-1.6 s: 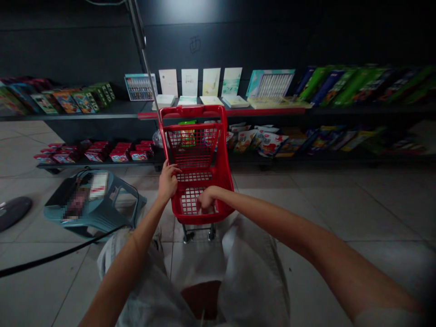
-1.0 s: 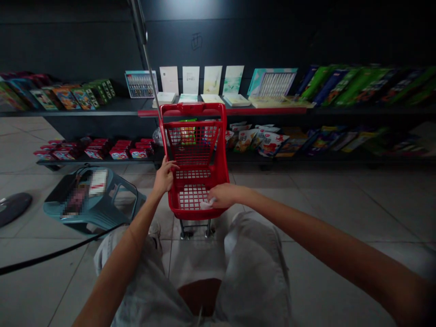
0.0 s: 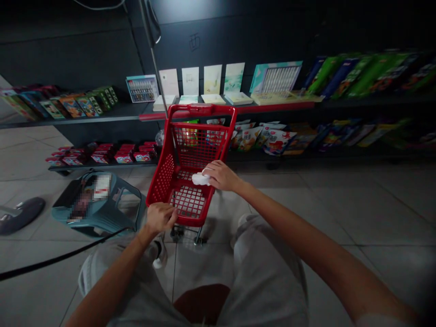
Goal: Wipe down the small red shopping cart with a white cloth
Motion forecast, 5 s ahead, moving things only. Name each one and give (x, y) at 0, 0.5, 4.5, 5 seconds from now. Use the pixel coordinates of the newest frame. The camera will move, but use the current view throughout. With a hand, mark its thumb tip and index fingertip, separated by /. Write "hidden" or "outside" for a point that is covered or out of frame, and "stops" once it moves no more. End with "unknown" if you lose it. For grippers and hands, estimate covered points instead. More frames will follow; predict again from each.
small red shopping cart: (190, 168) (193, 167) (204, 165) (204, 164)
white cloth: (200, 179) (212, 158) (217, 157) (215, 154)
left hand: (176, 209)/(171, 218) (151, 194)/(152, 200) (186, 214)/(190, 208) (174, 185)/(171, 193)
right hand: (209, 178)/(204, 177) (219, 161)/(215, 156) (224, 159)/(221, 154) (222, 160)/(218, 153)

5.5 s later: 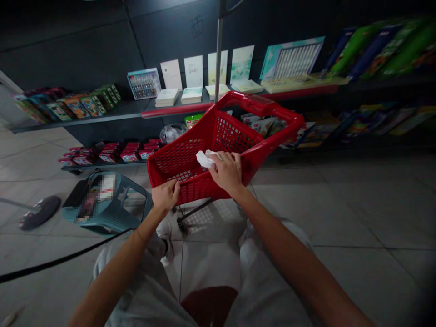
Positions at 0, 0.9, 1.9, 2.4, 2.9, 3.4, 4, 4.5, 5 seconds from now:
small red shopping cart: (211, 156) (211, 158) (213, 158) (220, 156) (218, 156) (222, 155) (226, 155) (228, 156) (224, 156)
white cloth: (205, 159) (237, 146) (235, 150) (179, 172) (245, 146) (179, 175) (181, 180) (216, 164) (179, 181)
left hand: (178, 183)/(176, 190) (170, 181)/(171, 184) (175, 184)/(175, 188) (177, 183)/(181, 183) (177, 185)/(179, 191) (177, 185)/(180, 188) (181, 186)/(180, 188) (175, 186)/(176, 189) (174, 189)/(175, 191)
right hand: (213, 165)/(208, 157) (239, 159)/(238, 149) (237, 163)/(235, 152) (191, 181)/(183, 173) (246, 158)/(246, 146) (187, 176)/(184, 173) (182, 177)/(189, 179) (220, 163)/(223, 168) (181, 182)/(179, 180)

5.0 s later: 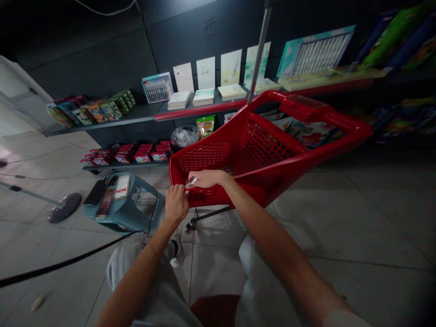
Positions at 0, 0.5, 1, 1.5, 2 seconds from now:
small red shopping cart: (238, 159) (237, 160) (235, 160) (236, 154) (234, 151)
white cloth: (191, 183) (243, 166) (297, 137) (290, 150) hidden
left hand: (186, 191)/(187, 193) (186, 190)/(186, 193) (187, 189)/(187, 191) (197, 180)/(196, 184) (197, 175)/(197, 178)
right hand: (193, 185)/(191, 183) (244, 166)/(241, 168) (286, 156)/(285, 143) (279, 160)/(286, 149) unknown

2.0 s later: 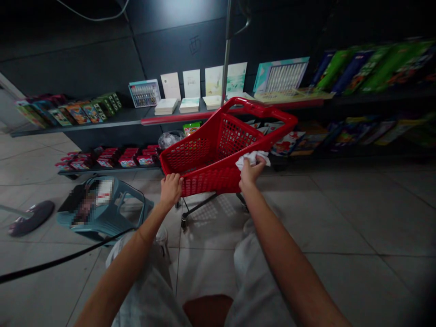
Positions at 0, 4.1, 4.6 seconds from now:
white cloth: hidden (190, 192) (228, 178)

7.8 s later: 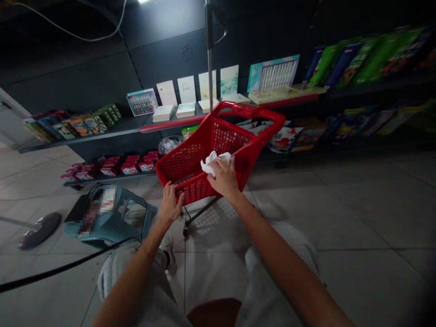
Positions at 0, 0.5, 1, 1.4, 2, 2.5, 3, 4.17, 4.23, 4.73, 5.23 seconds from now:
small red shopping cart: (209, 159) (208, 160) (208, 157) (208, 158) (201, 160) (199, 163) (201, 163) (205, 155) (205, 155) (206, 155) (198, 155)
white cloth: (215, 163) (223, 160) (243, 143) (244, 142) (233, 146) (220, 156) (212, 160) (194, 172) (193, 172) (193, 176) (186, 181)
left hand: (182, 194)/(180, 188) (176, 193)/(177, 188) (170, 188)/(172, 184) (163, 185)/(164, 181) (167, 186)/(167, 170) (193, 184)/(174, 166) (198, 184)/(174, 166) (203, 191)/(204, 178) (203, 191)/(205, 179) (205, 196)/(204, 183) (197, 197)/(194, 183)
right hand: (210, 174)/(207, 167) (223, 170)/(218, 162) (242, 153)/(239, 146) (245, 150)/(243, 141) (234, 155)/(234, 146) (220, 163)/(220, 157) (216, 165)/(216, 159) (199, 186)/(199, 179) (200, 186)/(198, 179) (205, 188)/(200, 182) (198, 180)/(188, 179)

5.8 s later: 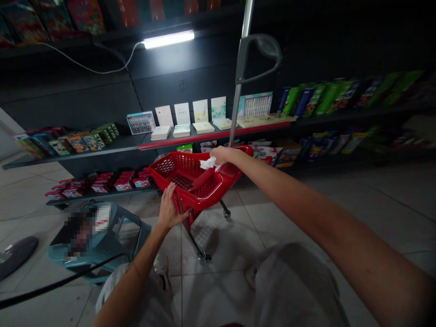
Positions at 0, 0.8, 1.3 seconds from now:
white cloth: (208, 163) (218, 162) (200, 174)
left hand: (190, 209)/(175, 185) (189, 203)/(171, 182) (186, 200)/(169, 180)
right hand: (217, 164)/(213, 161) (229, 165)/(220, 161) (204, 180)/(200, 174)

